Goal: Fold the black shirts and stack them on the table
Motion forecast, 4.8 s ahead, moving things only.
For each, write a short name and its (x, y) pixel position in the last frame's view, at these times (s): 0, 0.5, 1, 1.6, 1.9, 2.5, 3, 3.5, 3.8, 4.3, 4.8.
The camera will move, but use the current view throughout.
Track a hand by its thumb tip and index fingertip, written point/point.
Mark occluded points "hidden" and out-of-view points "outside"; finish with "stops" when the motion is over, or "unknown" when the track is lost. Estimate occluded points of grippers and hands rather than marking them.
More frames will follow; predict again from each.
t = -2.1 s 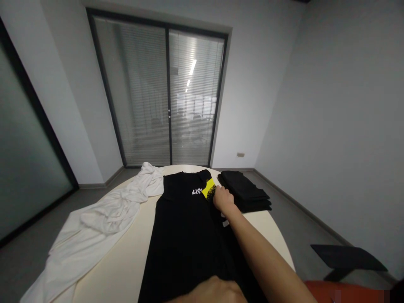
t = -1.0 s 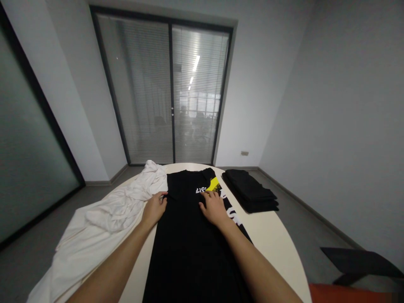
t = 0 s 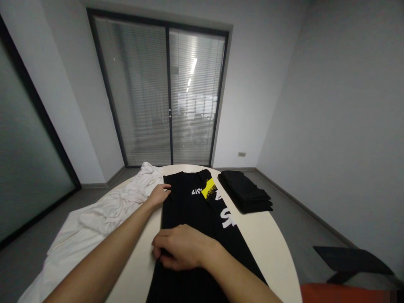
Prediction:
black T-shirt with yellow and white print: (197, 222) (205, 220) (209, 222) (207, 224) (205, 223) (202, 225) (200, 224) (200, 224) (201, 222) (202, 223) (202, 225)
left hand: (171, 191)/(173, 188) (190, 193)/(193, 191) (197, 195)/(202, 193) (183, 202)/(187, 197) (182, 197)/(185, 191) (182, 212)/(184, 205) (188, 225)/(194, 219) (189, 233)/(196, 219) (194, 240)/(202, 221) (195, 245)/(200, 218) (194, 245)/(199, 222)
right hand: (163, 262)/(159, 259) (193, 271)/(190, 262) (206, 257)/(200, 252) (196, 254)/(190, 231) (191, 245)/(182, 222) outside (190, 251)/(200, 247) (198, 254)/(204, 243) (205, 263)/(202, 246) (212, 248)/(209, 233) (210, 250)/(207, 244)

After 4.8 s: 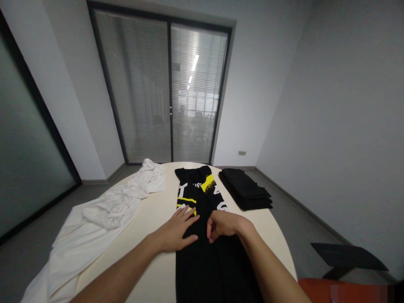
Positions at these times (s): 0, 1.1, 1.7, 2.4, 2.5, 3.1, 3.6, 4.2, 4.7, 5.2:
black T-shirt with yellow and white print: (203, 221) (197, 230) (193, 222) (194, 221) (194, 222) (197, 225) stops
left hand: (196, 240)/(201, 217) (185, 214)/(182, 196) (187, 216)/(184, 199) (186, 217)/(185, 197) (187, 218)/(186, 198) (191, 215)/(190, 205) (193, 201)/(191, 203) (197, 200)/(195, 204) (192, 208)/(194, 197) (191, 203)/(191, 194)
right hand: (211, 244)/(208, 239) (192, 209)/(192, 212) (177, 177)/(180, 170) (189, 171)/(188, 170) (189, 172)/(190, 168) (195, 198)/(200, 197) (204, 199)/(205, 200) (202, 199)/(202, 201) (199, 204)/(197, 196) (202, 198)/(200, 191)

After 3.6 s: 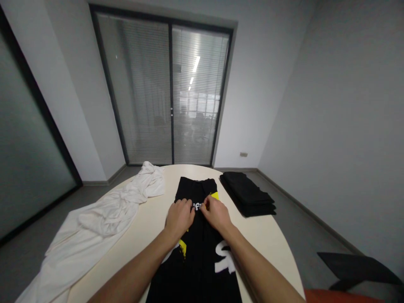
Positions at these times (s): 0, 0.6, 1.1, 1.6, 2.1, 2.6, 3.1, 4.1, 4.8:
black T-shirt with yellow and white print: (198, 234) (198, 233) (197, 233) (197, 232) (197, 228) (197, 226) stops
left hand: (193, 207)/(191, 208) (197, 206)/(194, 209) (191, 214)/(193, 201) (191, 209)/(191, 199) (189, 216)/(191, 203) (184, 218)/(187, 206) (189, 213)/(190, 208) (182, 258)/(187, 249) (173, 279)/(178, 270)
right hand: (204, 205)/(205, 205) (202, 205)/(202, 207) (199, 210)/(197, 201) (202, 203)/(201, 196) (207, 206)/(209, 199) (205, 214)/(204, 208) (205, 210)/(203, 201) (205, 269)/(199, 260) (214, 278)/(206, 263)

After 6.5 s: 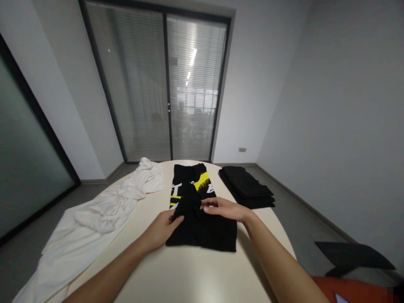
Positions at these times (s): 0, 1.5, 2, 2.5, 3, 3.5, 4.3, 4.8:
black T-shirt with yellow and white print: (197, 206) (198, 228) (195, 216) (195, 215) (196, 233) (196, 236) (196, 239) (198, 241)
left hand: (186, 218)/(187, 221) (179, 262)/(183, 256) (182, 214)/(183, 203) (178, 213)/(179, 199) (176, 225)/(179, 207) (175, 211)/(178, 200) (173, 221)/(181, 204) (173, 200)/(175, 189)
right hand: (204, 213)/(198, 207) (217, 238)/(216, 234) (207, 203)/(204, 194) (210, 200)/(210, 197) (215, 220)/(214, 219) (215, 214)/(215, 210) (215, 223)/(213, 216) (213, 198)/(211, 195)

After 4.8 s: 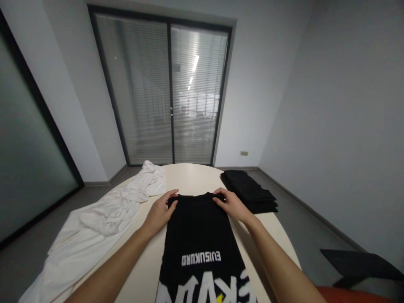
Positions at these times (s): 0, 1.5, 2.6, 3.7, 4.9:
black T-shirt with yellow and white print: (200, 246) (197, 249) (194, 237) stops
left hand: (176, 203)/(178, 193) (171, 204)/(175, 199) (192, 231)/(193, 213) (184, 216)/(183, 203) (174, 201)/(171, 192)
right hand: (215, 202)/(213, 198) (213, 201)/(208, 198) (194, 216)/(195, 203) (204, 207)/(207, 197) (213, 202)/(216, 193)

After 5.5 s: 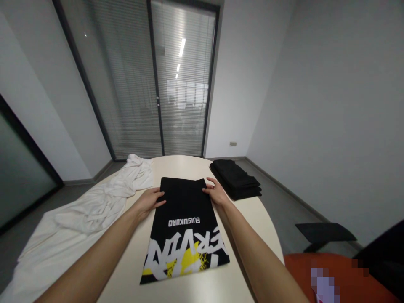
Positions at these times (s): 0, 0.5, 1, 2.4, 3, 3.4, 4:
black T-shirt with yellow and white print: (184, 226) (185, 223) (185, 212) (184, 224) (187, 224) (188, 225) (189, 221)
left hand: (166, 194)/(168, 190) (166, 187)/(167, 184) (163, 187)/(167, 183) (152, 223)/(156, 229) (176, 253)/(184, 208) (179, 254)/(185, 218) (173, 206)/(168, 222)
right hand: (203, 190)/(206, 178) (205, 188)/(207, 180) (210, 188)/(208, 183) (211, 244)/(210, 232) (196, 250)/(189, 204) (199, 261)/(187, 208) (216, 211)/(204, 201)

